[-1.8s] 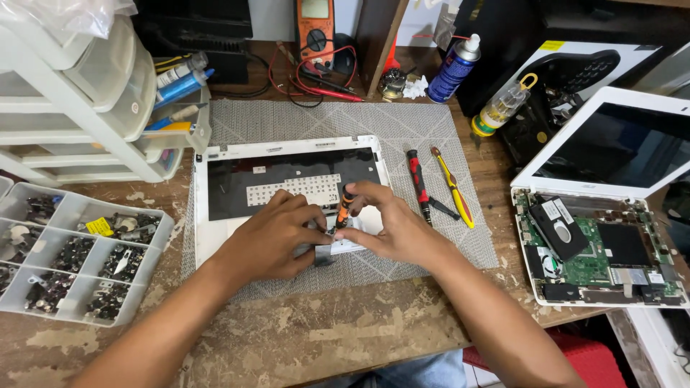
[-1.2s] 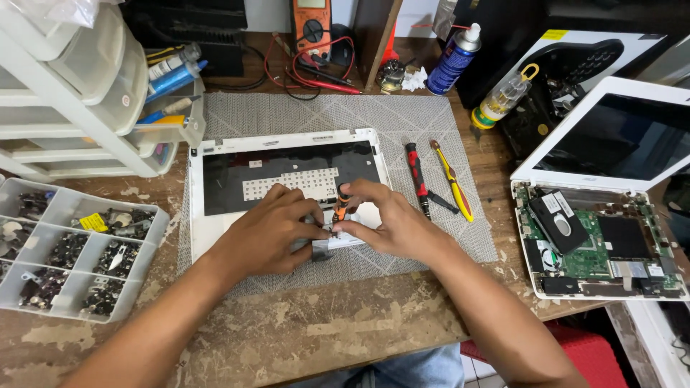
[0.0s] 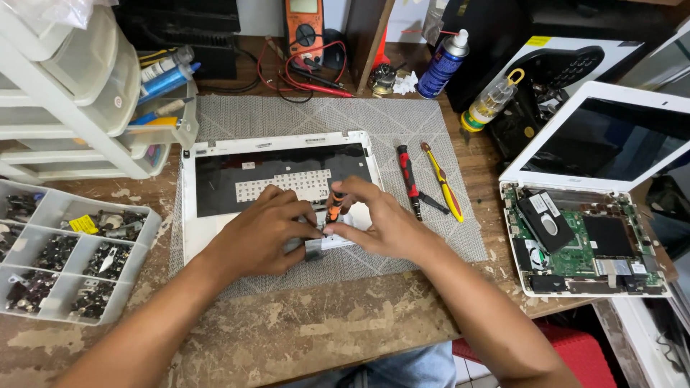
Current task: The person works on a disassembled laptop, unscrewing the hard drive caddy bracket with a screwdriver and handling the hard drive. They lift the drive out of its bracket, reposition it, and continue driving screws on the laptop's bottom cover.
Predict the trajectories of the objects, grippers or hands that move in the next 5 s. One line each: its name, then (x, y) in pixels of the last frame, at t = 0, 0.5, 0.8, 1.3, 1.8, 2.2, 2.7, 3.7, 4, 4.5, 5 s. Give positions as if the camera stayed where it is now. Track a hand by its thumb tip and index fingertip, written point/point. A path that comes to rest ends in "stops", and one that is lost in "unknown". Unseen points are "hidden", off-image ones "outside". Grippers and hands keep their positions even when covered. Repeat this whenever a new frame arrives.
flat dark ribbon cable: (314, 251) (314, 251) (314, 251) (311, 235) (303, 207) (300, 203) (298, 204) hidden hidden hidden (307, 225)
left hand: (306, 250)/(314, 243) (305, 249)/(312, 242) (305, 249)/(314, 240) (306, 237)/(312, 230) (296, 206)/(301, 200) (294, 205)/(301, 191) (302, 205)/(299, 203) (306, 217)/(302, 216) (306, 220)/(304, 216) (309, 228)/(305, 225) (320, 246)/(318, 221)
right hand: (333, 225)/(334, 184) (336, 224)/(337, 187) (331, 227)/(334, 184) (335, 224)/(335, 184) (331, 227)/(328, 184) (333, 223)/(329, 176) (338, 226)/(333, 184) (334, 225)/(331, 185) (334, 229)/(331, 179) (329, 229)/(326, 184) (326, 226)/(320, 195)

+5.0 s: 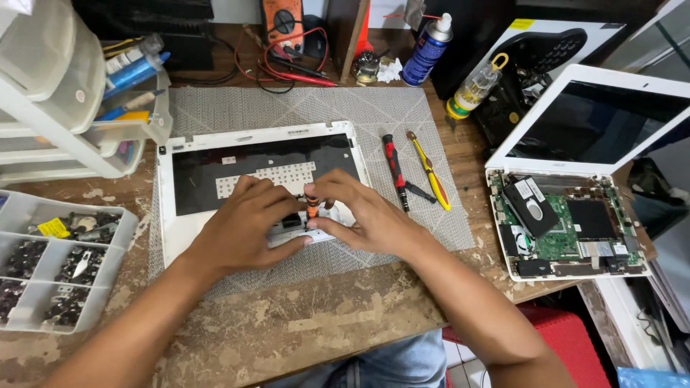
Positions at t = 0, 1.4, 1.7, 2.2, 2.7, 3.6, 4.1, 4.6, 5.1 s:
left hand: (307, 241)/(304, 216) (298, 232)/(295, 224) (297, 232)/(295, 224) (297, 229)/(296, 222) (296, 219)/(295, 217) (295, 208)/(293, 207) (294, 205)/(292, 207) (296, 213)/(294, 213) (298, 222)/(296, 221)
right hand: (311, 221)/(303, 189) (316, 219)/(311, 174) (315, 222)/(307, 178) (320, 221)/(314, 178) (324, 216)/(316, 176) (316, 228)/(307, 179) (318, 219)/(309, 180) (321, 218)/(304, 174) (317, 223)/(310, 176)

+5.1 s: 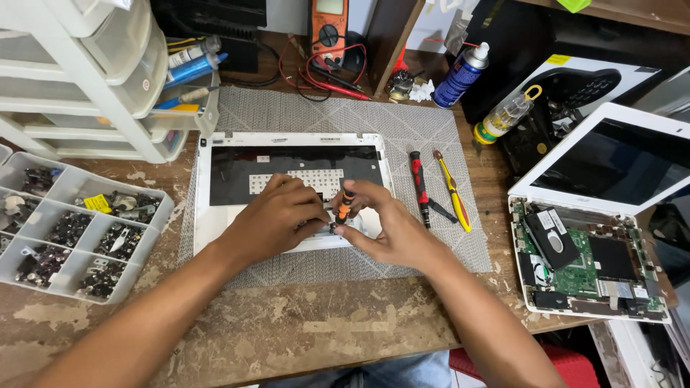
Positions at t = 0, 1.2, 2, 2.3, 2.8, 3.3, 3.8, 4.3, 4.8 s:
orange and black screwdriver: (343, 209) (342, 210) (346, 206) (351, 198) (373, 178) (381, 172) (389, 171) (382, 174) (380, 176)
left hand: (324, 225)/(322, 223) (323, 218)/(320, 219) (319, 222)/(321, 217) (321, 215)/(324, 208) (331, 227)/(328, 218) (334, 220)/(332, 224) (283, 190)/(280, 193) (253, 198)/(253, 197) (255, 202)/(258, 198)
right hand: (343, 228)/(344, 182) (343, 228)/(342, 187) (345, 224)/(349, 181) (355, 221)/(361, 172) (361, 199)/(403, 140) (369, 193)/(416, 137) (372, 190)/(424, 137) (364, 195)/(416, 139) (364, 195)/(415, 140)

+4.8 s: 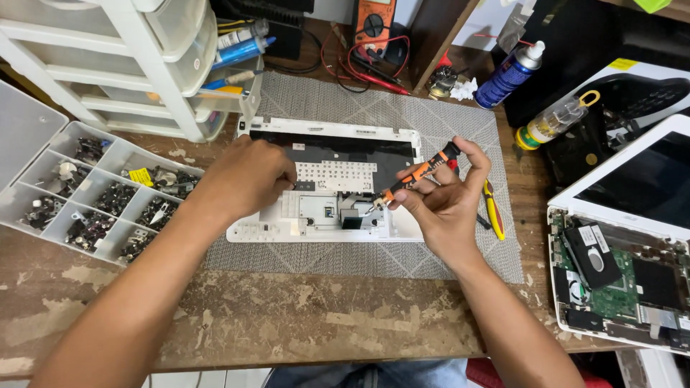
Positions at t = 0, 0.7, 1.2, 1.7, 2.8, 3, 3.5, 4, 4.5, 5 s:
orange and black screwdriver: (418, 174) (417, 174) (419, 190) (377, 206) (369, 200) (371, 199) (360, 205) (357, 207) (361, 203) (362, 204)
flat dark ribbon cable: (351, 222) (351, 222) (351, 222) (347, 186) (340, 208) (340, 207) (343, 202) (348, 194) (349, 193) (346, 200)
left hand: (287, 189)/(290, 185) (286, 185)/(286, 187) (315, 214)/(321, 209) (325, 226)/(352, 198) (326, 227)/(340, 208) (325, 224)/(337, 205) (335, 218)/(339, 204) (335, 198)/(346, 187) (328, 218)/(322, 222) (324, 223)/(324, 223)
right hand: (399, 192)/(459, 139) (398, 194)/(458, 142) (399, 205)/(462, 148) (370, 224)/(398, 188) (353, 218)/(386, 178) (350, 219)/(388, 176) (351, 222)/(372, 183) (354, 223)/(365, 190) (355, 228)/(371, 182) (354, 224)/(372, 179)

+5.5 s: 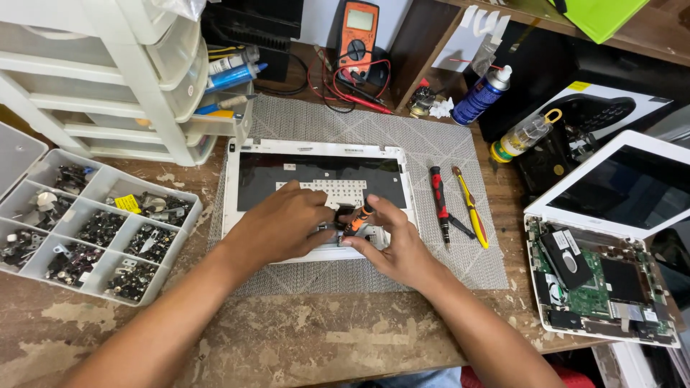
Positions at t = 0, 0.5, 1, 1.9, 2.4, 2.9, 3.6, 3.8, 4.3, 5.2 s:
flat dark ribbon cable: (345, 211) (352, 199) (346, 196) (352, 200) (353, 202) (345, 191) stops
left hand: (329, 236)/(325, 229) (334, 220)/(327, 219) (336, 230)/(330, 230) (333, 227)/(328, 229) (332, 235)/(327, 231) (333, 230)/(337, 218) (336, 229)/(342, 211) stops

